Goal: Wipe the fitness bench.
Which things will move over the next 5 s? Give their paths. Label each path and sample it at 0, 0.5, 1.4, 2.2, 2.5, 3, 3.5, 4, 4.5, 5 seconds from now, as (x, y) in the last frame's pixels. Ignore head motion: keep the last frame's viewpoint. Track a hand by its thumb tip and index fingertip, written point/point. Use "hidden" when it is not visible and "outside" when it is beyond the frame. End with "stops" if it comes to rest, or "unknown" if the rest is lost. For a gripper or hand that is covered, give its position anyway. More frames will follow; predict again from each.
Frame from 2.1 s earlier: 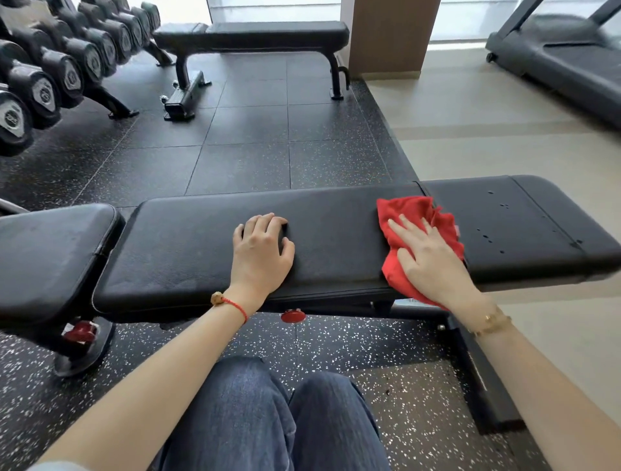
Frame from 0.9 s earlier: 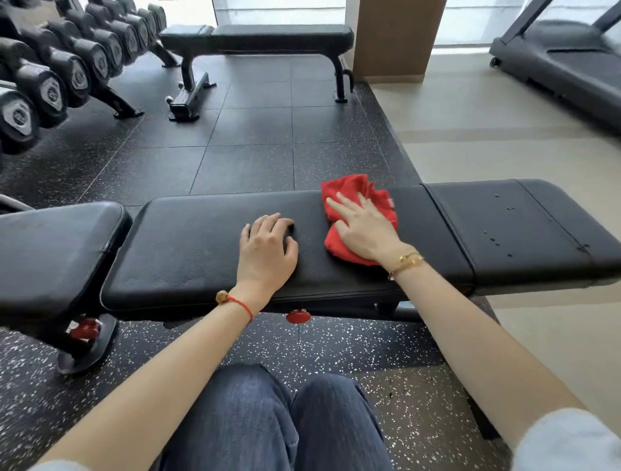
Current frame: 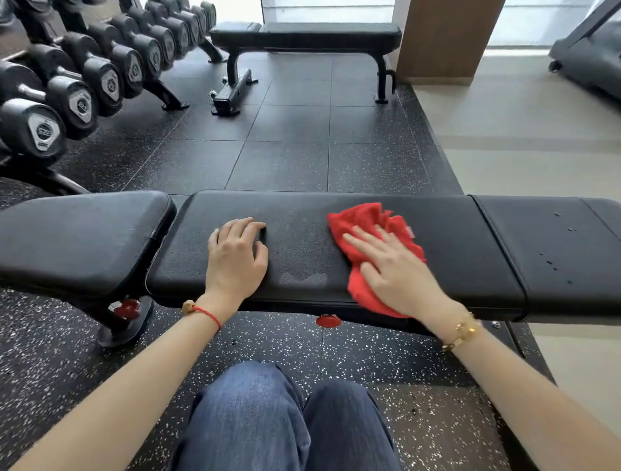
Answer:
red cleaning cloth: (376, 256) (326, 244) (375, 260) (444, 265) (451, 245) (467, 249) (550, 249) (542, 242) (563, 226) (591, 237)
left hand: (257, 244)/(260, 228) (258, 245)/(261, 228) (258, 244)/(261, 229) (257, 241)/(261, 229) (348, 235)/(354, 216) (420, 240)/(422, 223) (424, 239)/(421, 226) (475, 255)/(468, 235) stops
right hand: (366, 262)/(347, 233) (308, 251)/(295, 224) (361, 266)/(344, 237) (425, 263)/(416, 234) (424, 241)/(424, 216) (459, 245)/(447, 220) (553, 250)/(527, 220) (519, 244)/(504, 217) (543, 227)/(523, 204) (569, 239)/(550, 213)

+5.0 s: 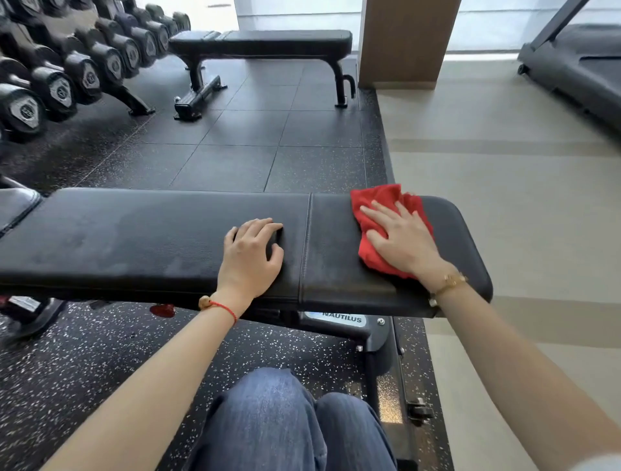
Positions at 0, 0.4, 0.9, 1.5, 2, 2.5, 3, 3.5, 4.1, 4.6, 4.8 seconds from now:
red cleaning cloth: (392, 229) (335, 241) (379, 257) (442, 278) (348, 239) (350, 218) (373, 221) (400, 252) (430, 259) (448, 267) (436, 225)
right hand: (370, 231)/(361, 207) (315, 249)/(302, 224) (357, 260)/(346, 232) (422, 276)/(409, 246) (320, 244)/(309, 218) (323, 218)/(319, 194) (347, 218)/(342, 196) (377, 248)/(367, 222) (410, 250)/(401, 224) (429, 258)/(419, 229) (415, 216)/(412, 195)

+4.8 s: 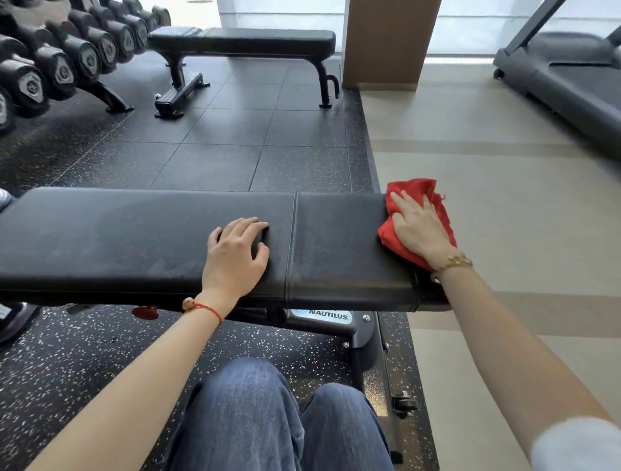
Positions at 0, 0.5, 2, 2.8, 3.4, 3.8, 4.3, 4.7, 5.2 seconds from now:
red cleaning cloth: (417, 222) (406, 258) (378, 240) (308, 229) (268, 231) (217, 251) (202, 234) (237, 215) (250, 222)
left hand: (260, 244)/(264, 225) (260, 244)/(263, 225) (260, 243)/(264, 224) (163, 236)/(169, 218) (142, 239)/(147, 221) stops
right hand: (398, 214)/(394, 194) (393, 256)/(379, 229) (359, 232)/(350, 209) (286, 220)/(286, 200) (246, 222)/(248, 202) (204, 251)/(191, 226) (180, 233)/(174, 210) (214, 210)/(215, 190) (229, 217)/(225, 196)

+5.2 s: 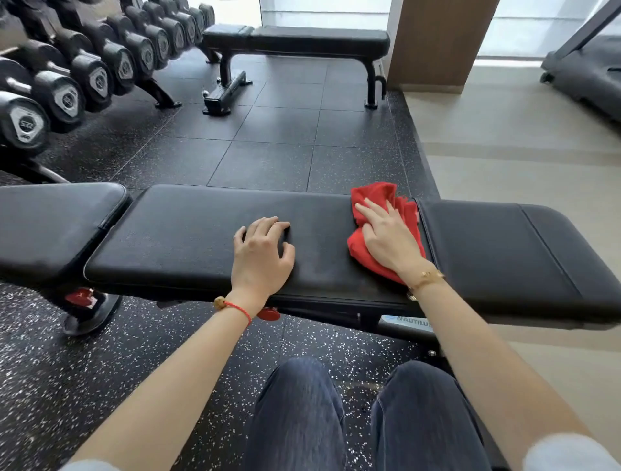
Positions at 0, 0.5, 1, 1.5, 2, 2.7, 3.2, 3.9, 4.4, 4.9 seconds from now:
red cleaning cloth: (386, 230) (391, 262) (405, 260) (428, 230) (434, 218) (478, 249) (551, 253) (546, 231) (587, 280) (585, 280)
left hand: (283, 243)/(285, 225) (285, 244)/(285, 225) (286, 245)/(286, 226) (357, 240)/(354, 223) (366, 246)/(358, 229) (367, 244)/(359, 229) (422, 248)/(420, 231) (432, 255)/(428, 236) stops
right hand: (366, 224)/(357, 203) (378, 261)/(361, 235) (391, 258)/(373, 234) (412, 226)/(403, 204) (419, 211)/(412, 192) (461, 245)/(448, 222) (536, 242)/(531, 221) (528, 221)/(519, 203) (582, 268)/(566, 244) (570, 265)/(553, 243)

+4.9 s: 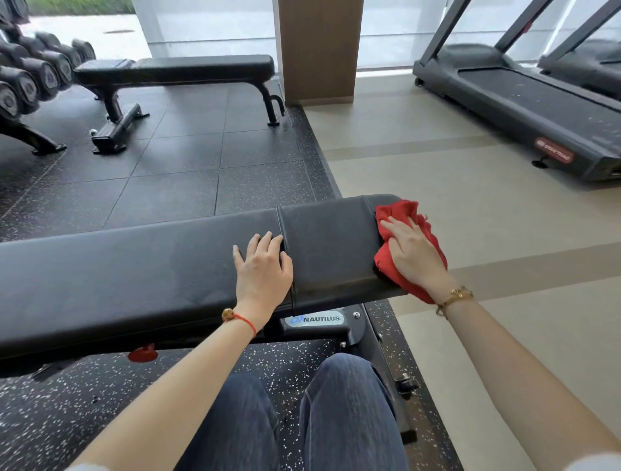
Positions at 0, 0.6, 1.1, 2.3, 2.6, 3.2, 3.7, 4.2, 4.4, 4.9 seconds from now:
red cleaning cloth: (408, 248) (350, 256) (321, 235) (406, 244) (380, 216) (374, 245) (320, 247) (323, 251) stops
left hand: (282, 254)/(279, 236) (277, 255)/(278, 239) (268, 262)/(264, 244) (267, 265)/(264, 244) (267, 263)/(263, 244) (267, 264)/(264, 243) (266, 262)/(264, 244) (262, 264)/(263, 242) stops
right hand: (395, 238)/(383, 221) (339, 255)/(323, 235) (303, 235)/(292, 219) (397, 233)/(389, 218) (366, 209)/(363, 198) (361, 235)/(351, 218) (302, 248)/(290, 229) (324, 243)/(346, 228) (307, 254)/(332, 235) (313, 244)/(327, 231)

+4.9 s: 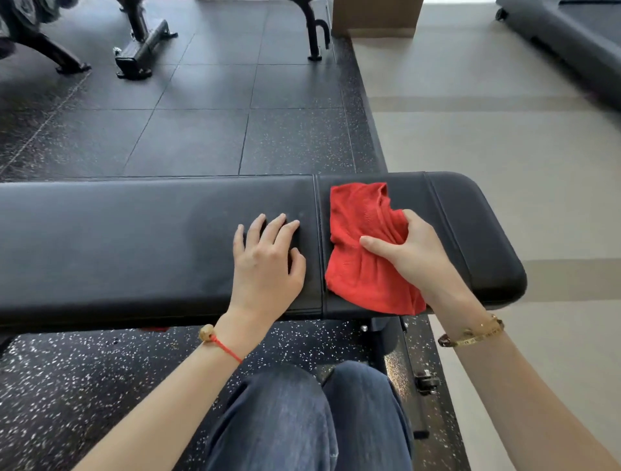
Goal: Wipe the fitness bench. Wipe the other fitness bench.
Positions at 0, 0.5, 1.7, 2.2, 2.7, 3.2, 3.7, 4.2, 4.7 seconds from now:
red cleaning cloth: (371, 249) (431, 164) hidden hidden outside outside outside outside outside
left hand: (290, 252)/(291, 226) (256, 152)/(265, 141) unknown
right hand: (358, 238)/(378, 222) (417, 145)/(456, 130) unknown

